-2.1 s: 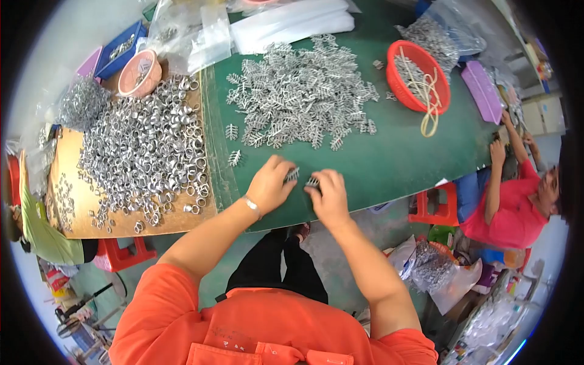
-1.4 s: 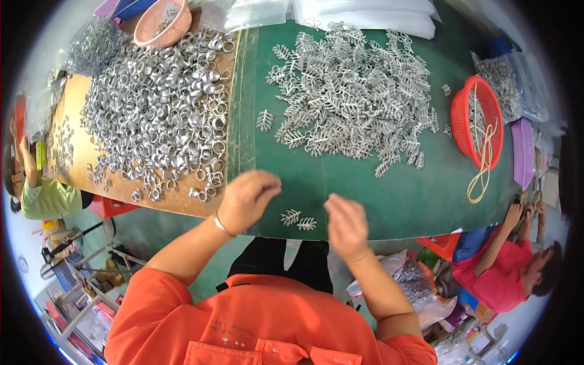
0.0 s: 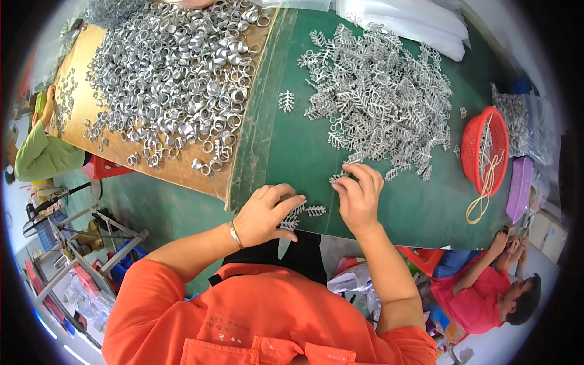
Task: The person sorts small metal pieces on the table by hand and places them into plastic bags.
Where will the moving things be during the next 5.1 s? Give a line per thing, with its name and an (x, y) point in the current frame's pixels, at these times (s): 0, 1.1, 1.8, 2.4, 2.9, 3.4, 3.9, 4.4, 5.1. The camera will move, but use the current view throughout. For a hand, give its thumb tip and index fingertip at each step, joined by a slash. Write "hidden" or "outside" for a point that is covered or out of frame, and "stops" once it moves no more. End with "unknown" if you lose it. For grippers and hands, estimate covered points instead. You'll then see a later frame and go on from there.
silver metal leaf piece: (297, 209) (308, 190) (308, 190) hidden hidden hidden hidden hidden hidden
looped metal piece: hidden hidden hidden hidden hidden (337, 139) (334, 163) stops
left hand: (293, 232)/(302, 198) (318, 162)/(322, 155) (275, 189)/(281, 184) (277, 188)/(273, 172) (286, 190)/(288, 180) (297, 168)/(299, 157) (288, 155)/(289, 150) (298, 151)/(297, 142) (287, 150)/(291, 140)
right hand: (337, 185)/(341, 179) (390, 198)/(393, 192) (334, 211)/(339, 202) (317, 198)/(309, 184) (310, 177)/(314, 164) (337, 149)/(341, 141) (359, 166)/(356, 156) (325, 162)/(325, 149) (338, 156)/(348, 152)

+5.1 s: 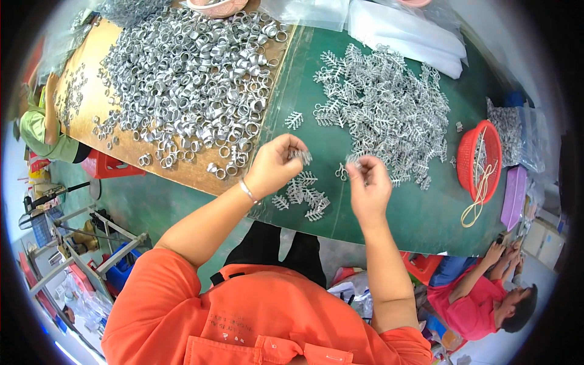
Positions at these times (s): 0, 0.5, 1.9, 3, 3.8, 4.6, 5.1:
looped metal piece: (341, 172) (341, 172) (341, 172) (341, 172) (341, 172) (365, 219) hidden
left hand: (301, 158)/(305, 149) (307, 159)/(309, 151) (330, 155)/(334, 136) (342, 125)/(346, 114) (302, 167)/(307, 156) (366, 206)/(368, 194) (359, 189)/(366, 180)
right hand: (348, 166)/(357, 162) (329, 125)/(328, 113) (354, 135)/(354, 122) (379, 157)/(381, 152) (384, 220)/(385, 211) (399, 197)/(399, 191) (374, 187)/(376, 184)

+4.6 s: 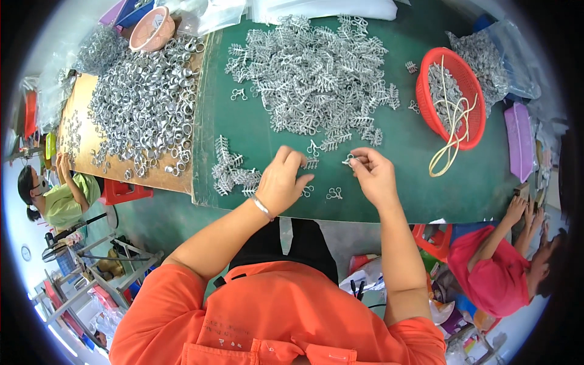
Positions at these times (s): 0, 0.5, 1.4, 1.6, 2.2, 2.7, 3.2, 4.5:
small bunch of metal leaf pieces: (232, 172) (232, 172) (234, 175) (239, 175) (247, 173) (237, 175) stops
left hand: (309, 178)/(306, 164) (295, 161)/(300, 151) (240, 198)/(228, 152) (248, 194)/(240, 152) (251, 189)/(251, 160) (272, 182)/(275, 157) (247, 149)/(239, 140) (292, 92)/(288, 79)
right hand: (351, 162)/(351, 156) (313, 156)/(314, 152) (299, 193)/(296, 183) (256, 190)/(256, 173) (263, 170)/(266, 163) (285, 168)/(289, 164) (261, 198)/(265, 175) (329, 149)/(332, 145)

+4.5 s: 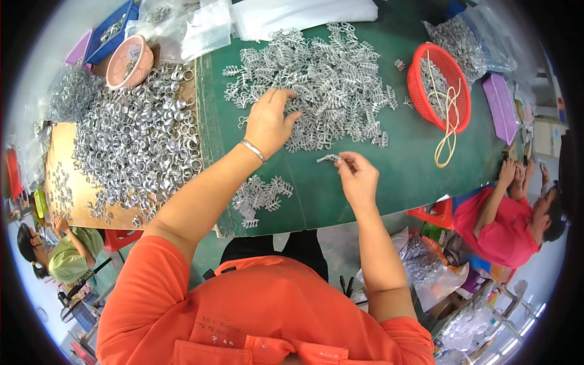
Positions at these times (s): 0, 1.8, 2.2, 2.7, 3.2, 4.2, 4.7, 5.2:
looped metal piece: (243, 121) (243, 121) (243, 121) (243, 121) (252, 139) hidden hidden hidden
left hand: (297, 110)/(292, 98) (237, 164)/(241, 159) (257, 194)/(262, 186) (249, 205)/(250, 199) (245, 207)/(244, 195) (254, 133)/(253, 116) (335, 195)/(345, 184) (356, 135)/(366, 128)
right hand: (340, 158)/(340, 153) (344, 169)/(351, 159) (267, 213)/(270, 184) (271, 204)/(267, 186) (257, 142)/(251, 129) (347, 160)/(354, 148) (359, 195)/(362, 177) (369, 156)/(380, 140)

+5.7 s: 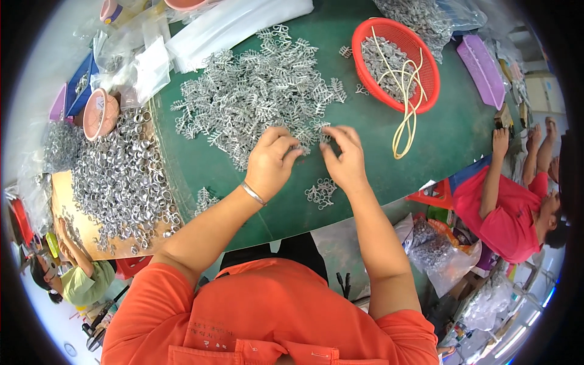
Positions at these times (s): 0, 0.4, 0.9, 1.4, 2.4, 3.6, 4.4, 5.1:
left hand: (297, 150)/(294, 143) (278, 159)/(280, 148) (304, 167)/(300, 160) (289, 176)/(295, 170) (204, 198)/(201, 193) (233, 197)/(232, 194) (300, 149)/(298, 140) (281, 158)/(279, 152)
right hand: (324, 147)/(326, 131) (340, 155)/(346, 140) (332, 154)/(339, 148) (351, 133)/(358, 124) (269, 163)/(269, 156) (354, 154)/(360, 141) (341, 147)/(341, 139) (343, 148)/(342, 144)

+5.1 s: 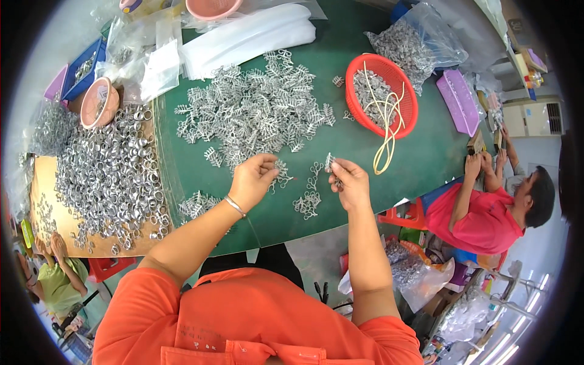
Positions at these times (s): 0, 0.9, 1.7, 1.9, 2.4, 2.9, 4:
small bunch of metal leaf pieces: (199, 206) (193, 216) (208, 225) (208, 218) (212, 220) (224, 216) (219, 213)
left hand: (278, 168)/(277, 162) (194, 212)/(193, 204) (217, 203)/(220, 193) (199, 214)/(200, 205) (200, 225)/(197, 197) (215, 242)/(215, 209) (217, 239)/(212, 203)
right hand: (333, 164)/(332, 161) (222, 219)/(215, 203) (224, 197)/(223, 183) (218, 211)/(216, 195) (276, 171)/(281, 164) (293, 175)/(294, 166) (233, 234)/(223, 202)

